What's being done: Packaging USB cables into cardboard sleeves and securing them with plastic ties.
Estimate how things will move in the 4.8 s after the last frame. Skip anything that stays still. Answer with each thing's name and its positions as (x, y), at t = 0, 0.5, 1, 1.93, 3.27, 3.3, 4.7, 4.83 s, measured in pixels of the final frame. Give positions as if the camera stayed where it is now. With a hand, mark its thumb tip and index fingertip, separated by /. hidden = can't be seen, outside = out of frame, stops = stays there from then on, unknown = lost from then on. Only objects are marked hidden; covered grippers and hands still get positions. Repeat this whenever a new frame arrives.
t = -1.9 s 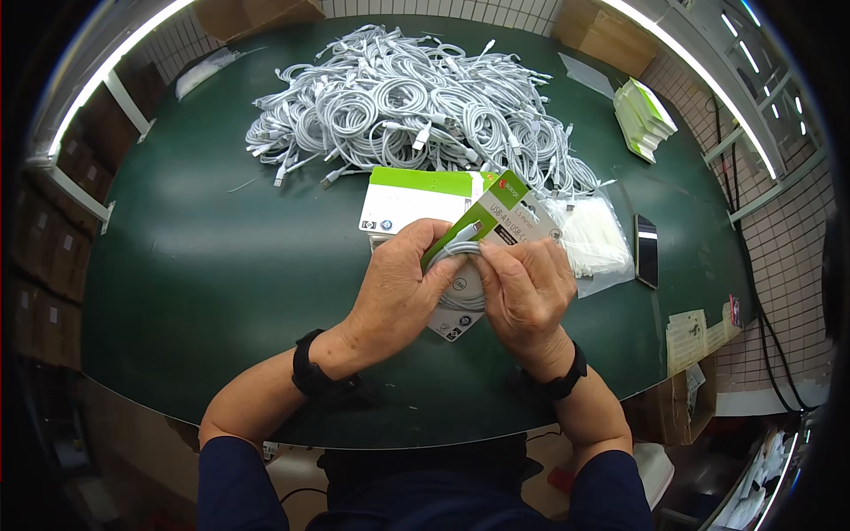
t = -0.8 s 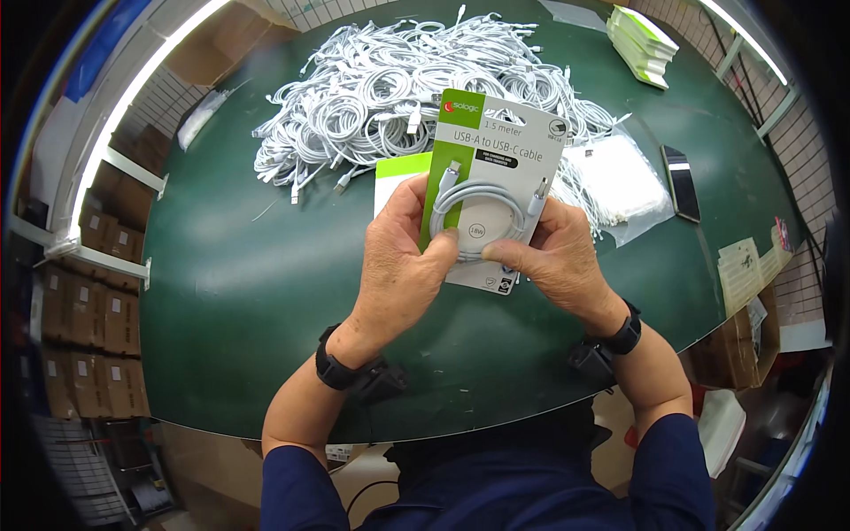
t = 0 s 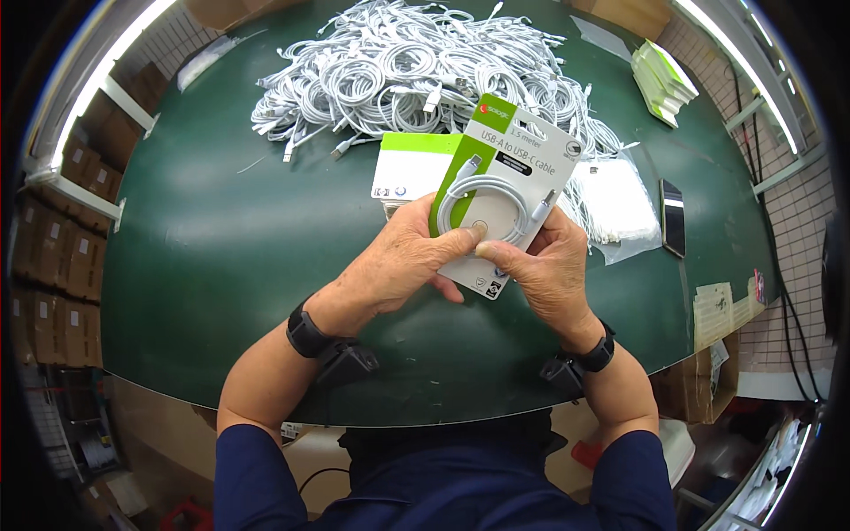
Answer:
green and white card with coiled USB cable: (502, 195) (507, 192) (511, 194) (500, 203) (507, 285) (504, 289) (466, 209) (449, 176)
white plastic zip tie: hidden hidden hidden hidden hidden hidden (555, 242) (536, 232)
left hand: (486, 226)/(482, 206) (483, 237)/(469, 172) (481, 248)/(494, 225) (485, 273)/(500, 247) (476, 309)/(460, 291) (475, 314)/(465, 295) (460, 199)/(459, 170) (433, 176)/(428, 149)
right hand: (482, 247)/(493, 203) (498, 237)/(503, 197) (513, 221)/(511, 186) (526, 207)/(499, 194) (537, 255)/(525, 196) (521, 277)/(511, 218) (536, 224)/(533, 201) (536, 222)/(534, 207)

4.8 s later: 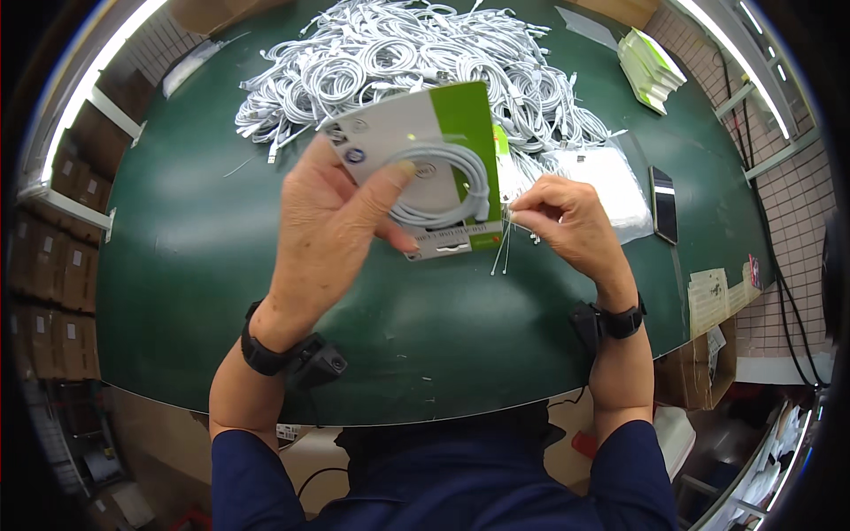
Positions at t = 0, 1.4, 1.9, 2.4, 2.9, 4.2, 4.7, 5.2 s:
green and white card with coiled USB cable: (429, 170) (449, 189) (443, 183) (432, 182) (443, 193) (446, 202) stops
white plastic zip tie: (523, 223) (550, 233) (549, 217) (549, 195) (557, 190) (565, 262) (566, 249) (549, 257)
left hand: (412, 170)/(408, 143) (436, 212)/(432, 172) (440, 215)/(453, 185) (428, 214)/(452, 191) (455, 234)/(460, 207) (450, 239)/(452, 230) (456, 245)/(456, 232) (453, 241)/(459, 231)
right hand: (523, 213)/(521, 198) (550, 178)/(546, 183) (540, 178)/(529, 176) (534, 195)/(531, 184) (553, 190)/(548, 183) (511, 248)/(535, 238) (514, 240)/(534, 228) (509, 241)/(526, 230)

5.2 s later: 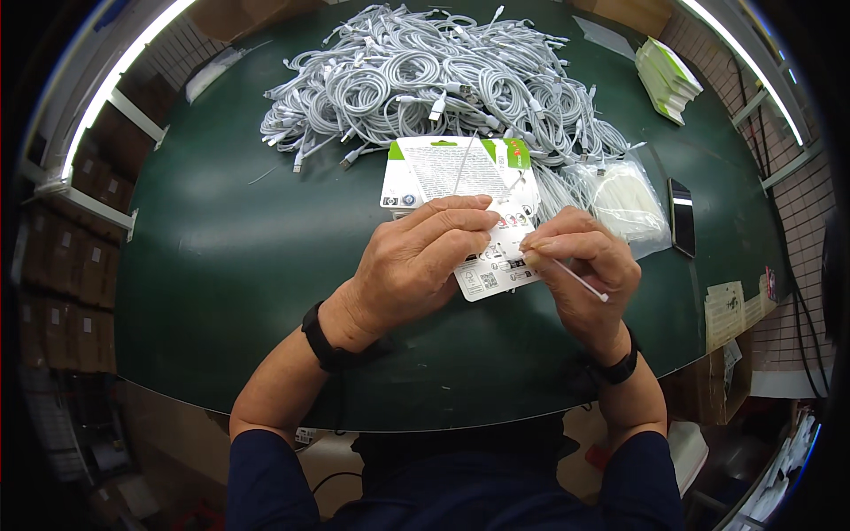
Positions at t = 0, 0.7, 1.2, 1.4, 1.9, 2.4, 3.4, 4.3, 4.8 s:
green and white card with coiled USB cable: (471, 218) (470, 210) (464, 208) (462, 207) (463, 207) (462, 208) (546, 296) (491, 263) (485, 260)
white plastic zip tie: (568, 271) (571, 273) (555, 294) (556, 289) (569, 278) (539, 297) (567, 248) hidden hidden
left hand: (476, 253)/(483, 244) (494, 267)/(480, 253) (480, 256)/(456, 266) (488, 263)/(459, 273) (494, 268)/(465, 279) (495, 271)/(467, 282) (524, 303)/(515, 291) (467, 213)/(483, 196) (464, 212)/(476, 190)
right hand: (531, 255)/(547, 244) (526, 266)/(542, 256) (507, 281)/(522, 272) (510, 278)/(523, 266) (526, 264)/(536, 257) (506, 278)/(510, 273) (543, 287)/(535, 282) (504, 259)/(496, 255) (498, 270)/(492, 260)

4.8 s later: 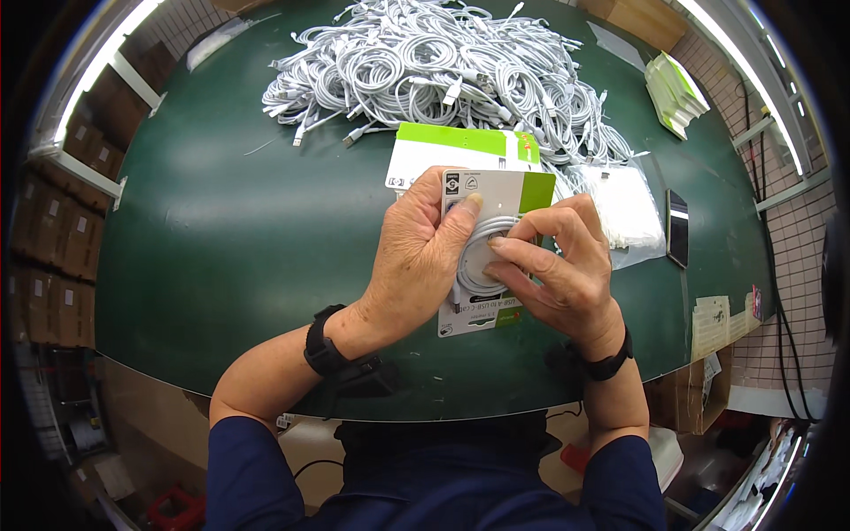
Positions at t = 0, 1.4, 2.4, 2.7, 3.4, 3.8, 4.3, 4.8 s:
green and white card with coiled USB cable: (491, 250) (503, 229) (507, 239) (509, 246) stops
white plastic zip tie: hidden (514, 252) (515, 298) (547, 241) (531, 232) (524, 234) stops
left hand: (475, 199)/(488, 178) (491, 222)/(497, 180) (499, 230)/(497, 195) (503, 234)/(502, 198) (503, 233)/(503, 187) stops
right hand: (502, 261)/(501, 250) (511, 281)/(532, 286) (504, 268)/(520, 272) (523, 248)/(547, 237) (529, 241)/(525, 232) (531, 262)/(524, 249) stops

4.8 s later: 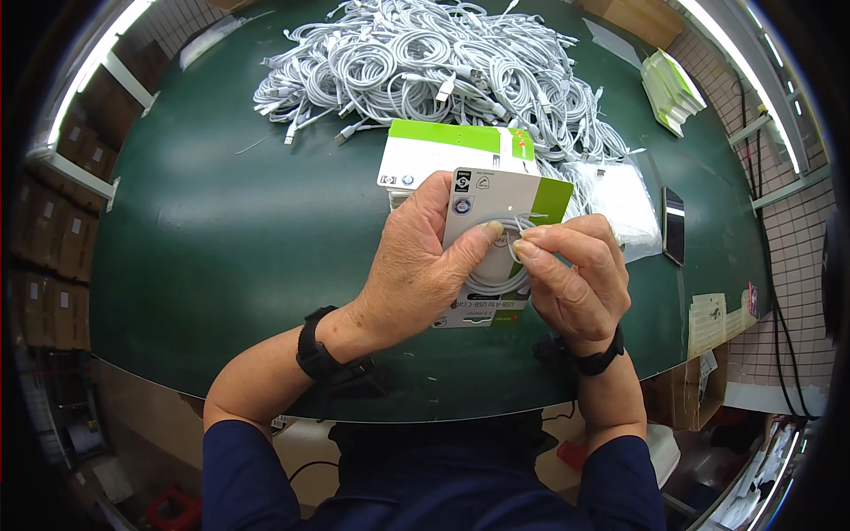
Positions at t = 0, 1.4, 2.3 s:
green and white card with coiled USB cable: (499, 244) (391, 175) (316, 245)
left hand: (497, 232)/(493, 187) (398, 198)/(372, 176) (339, 261)/(330, 216)
right hand: (523, 258)/(519, 245) (426, 169)/(426, 163) (401, 179)/(369, 140)

